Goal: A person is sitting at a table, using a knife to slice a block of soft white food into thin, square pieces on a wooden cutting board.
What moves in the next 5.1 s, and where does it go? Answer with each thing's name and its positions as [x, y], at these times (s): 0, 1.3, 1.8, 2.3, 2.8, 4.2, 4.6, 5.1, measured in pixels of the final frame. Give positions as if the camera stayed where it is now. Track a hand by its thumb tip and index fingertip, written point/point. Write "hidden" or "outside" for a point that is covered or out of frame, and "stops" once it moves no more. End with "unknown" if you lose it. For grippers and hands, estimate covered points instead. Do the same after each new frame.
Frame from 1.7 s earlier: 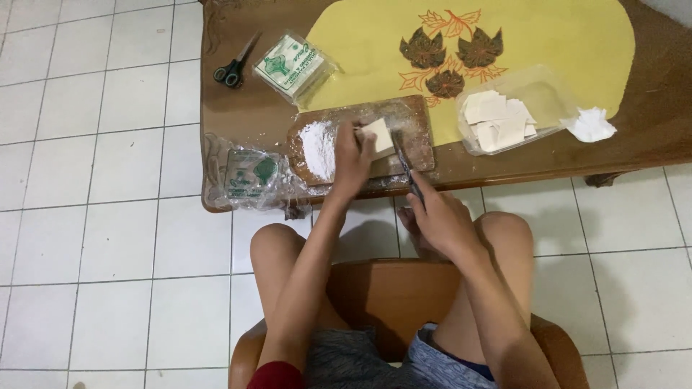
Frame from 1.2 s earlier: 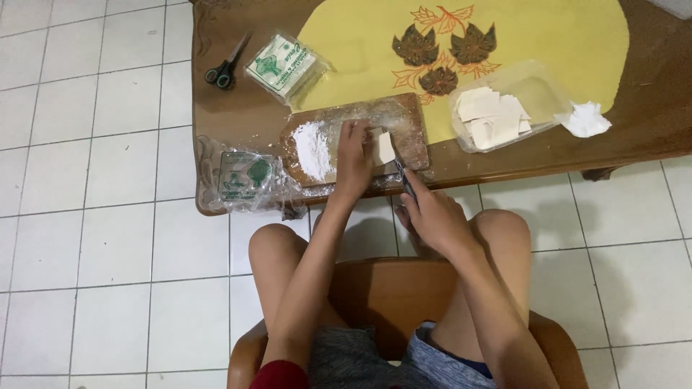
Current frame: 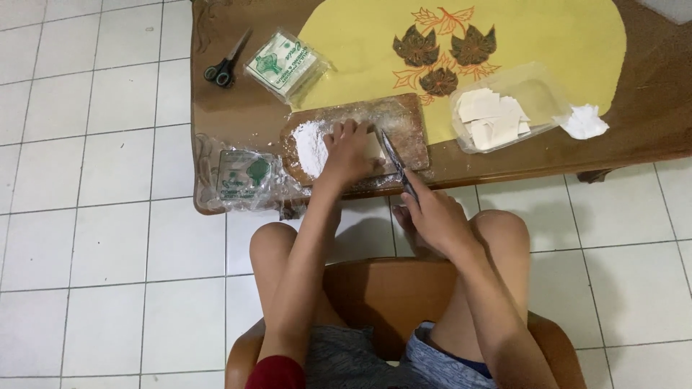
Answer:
small stack of cut white dough squares: [374, 147] [346, 150] [516, 107] [509, 108] [509, 108] hidden hidden hidden
left hand: [384, 166]/[373, 131] [341, 143]/[346, 127] [519, 109]/[485, 68] [375, 153]/[364, 126] [347, 164]/[349, 148] [288, 98]/[294, 87] [278, 91]/[272, 84] [276, 90]/[273, 85]
right hand: [405, 195]/[404, 173] [406, 183]/[402, 171] [406, 193]/[403, 180] [406, 180]/[400, 166] [399, 187]/[401, 168] [398, 185]/[398, 169] stops

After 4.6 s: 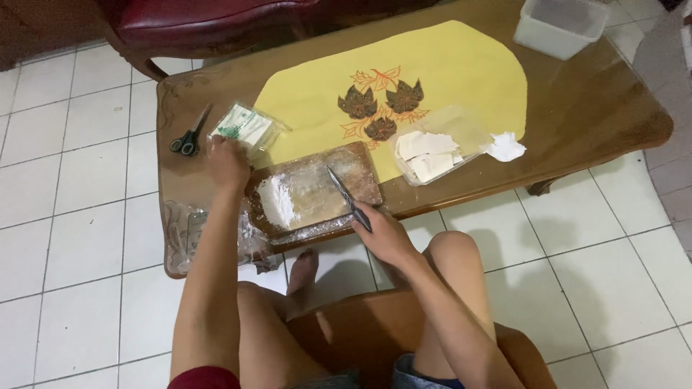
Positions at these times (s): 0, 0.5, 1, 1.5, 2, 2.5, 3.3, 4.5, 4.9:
black-handled knife: [347, 197] [345, 197] [348, 199] [358, 185] [351, 191] [348, 192] [360, 207] [362, 190] [372, 181]
large square of white dough sheets: hidden hidden [247, 129] [280, 161] [314, 199] [334, 215] [327, 210] [362, 235] [327, 211]
left hand: [241, 152]/[235, 147] [239, 151]/[236, 148] [219, 124]/[221, 127] [249, 165]/[265, 151] [290, 199]/[303, 186] [290, 208]/[313, 199] [278, 213]/[306, 190] [356, 216]/[376, 217] [314, 203]/[334, 185]
right hand: [353, 221]/[353, 206] [351, 221]/[350, 206] [352, 222]/[351, 204] [359, 216]/[362, 200] [358, 215]/[359, 203] [353, 216]/[356, 199] [348, 214]/[351, 223] [370, 217]/[384, 226] [373, 201]/[378, 210]

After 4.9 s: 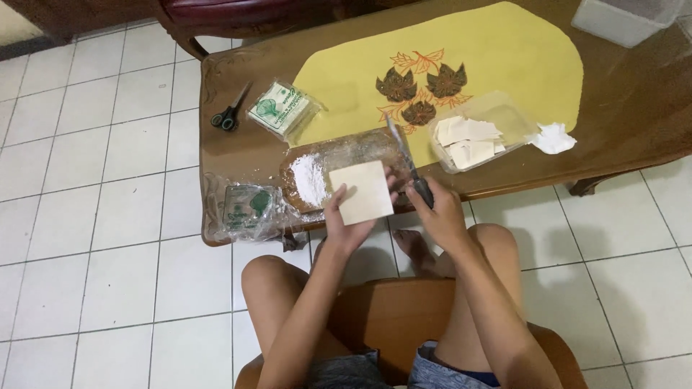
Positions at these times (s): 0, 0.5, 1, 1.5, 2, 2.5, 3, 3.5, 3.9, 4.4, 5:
black-handled knife: [410, 164] [374, 199] [378, 196] [373, 199] [370, 200] [371, 199] [374, 197] stops
large square of white dough sheets: [361, 192] [343, 185] [343, 184] [343, 184] [345, 184] [345, 185] [346, 184] [343, 183] [338, 183] stops
left hand: [349, 183]/[369, 167] [318, 176]/[339, 160] [321, 176]/[341, 159] [320, 177]/[340, 161] [322, 178]/[340, 160] [322, 178]/[342, 160] [322, 177]/[342, 162] [321, 175]/[339, 159] [315, 175]/[335, 161] stops
right hand: [409, 185]/[413, 195] [384, 205]/[393, 218] [389, 202]/[395, 210] [385, 205]/[391, 210] [382, 206]/[388, 210] [383, 204]/[390, 211] [384, 204]/[392, 209] [386, 202]/[392, 205] stops

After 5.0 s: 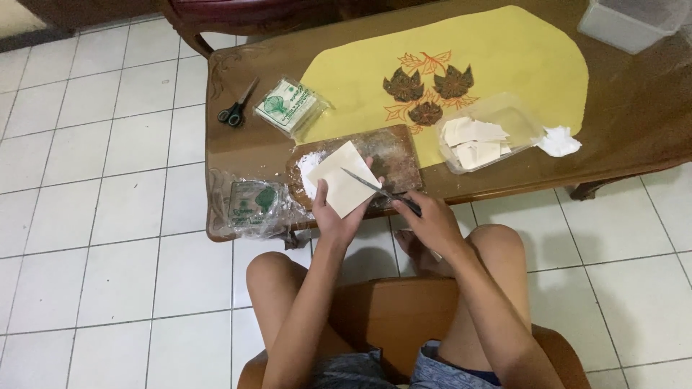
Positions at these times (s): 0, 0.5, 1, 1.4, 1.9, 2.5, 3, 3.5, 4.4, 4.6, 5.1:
right hand: [396, 200]/[400, 208] [398, 198]/[401, 204] [398, 196]/[403, 205] [394, 200]/[398, 209] [392, 198]/[398, 206] [403, 195]/[410, 198] [402, 198]/[407, 203] [397, 194]/[403, 205] [400, 192]/[407, 205] [403, 190]/[410, 205] [405, 192]/[409, 200]

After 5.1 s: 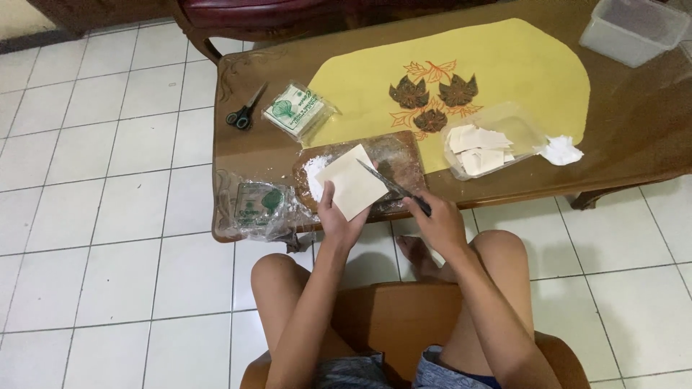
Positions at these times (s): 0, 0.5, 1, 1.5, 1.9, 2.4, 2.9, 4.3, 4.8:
black-handled knife: [396, 187] [382, 201] [386, 197] [395, 190] [398, 189] [400, 191] [395, 191] [402, 190] [396, 191]
right hand: [410, 197]/[413, 205] [395, 205]/[400, 212] [400, 202]/[405, 212] [407, 198]/[411, 206] [407, 194]/[411, 209] [410, 196]/[413, 205] [409, 197]/[413, 211] [415, 194]/[418, 205] [408, 197]/[411, 211]

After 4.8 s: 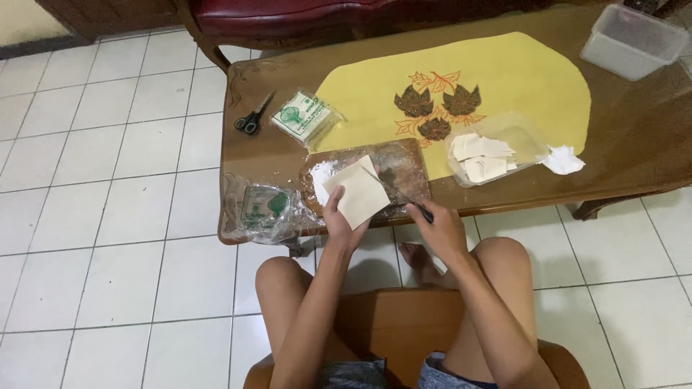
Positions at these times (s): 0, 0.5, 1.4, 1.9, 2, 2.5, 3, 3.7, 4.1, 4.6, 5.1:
black-handled knife: [400, 196] [406, 194] [405, 202] [407, 196] [408, 194] [410, 195] [402, 199] [401, 197] [406, 197] [406, 203] [409, 175]
left hand: [338, 170]/[357, 165] [341, 183]/[353, 176] [338, 185]/[350, 178] [336, 183]/[347, 176] [336, 184]/[346, 178] [335, 186]/[348, 178] [336, 185]/[348, 177] [334, 184]/[347, 178] [334, 185]/[347, 180] [333, 184]/[345, 177] [338, 177]/[347, 181]
right hand: [412, 202]/[415, 215] [420, 199]/[420, 206] [420, 199]/[420, 209] [416, 200]/[418, 212] [419, 200]/[422, 212] [419, 203]/[423, 216] [415, 203]/[418, 217] [414, 205]/[419, 218] [418, 200]/[425, 218] [418, 203]/[423, 211] [419, 204]/[423, 188]

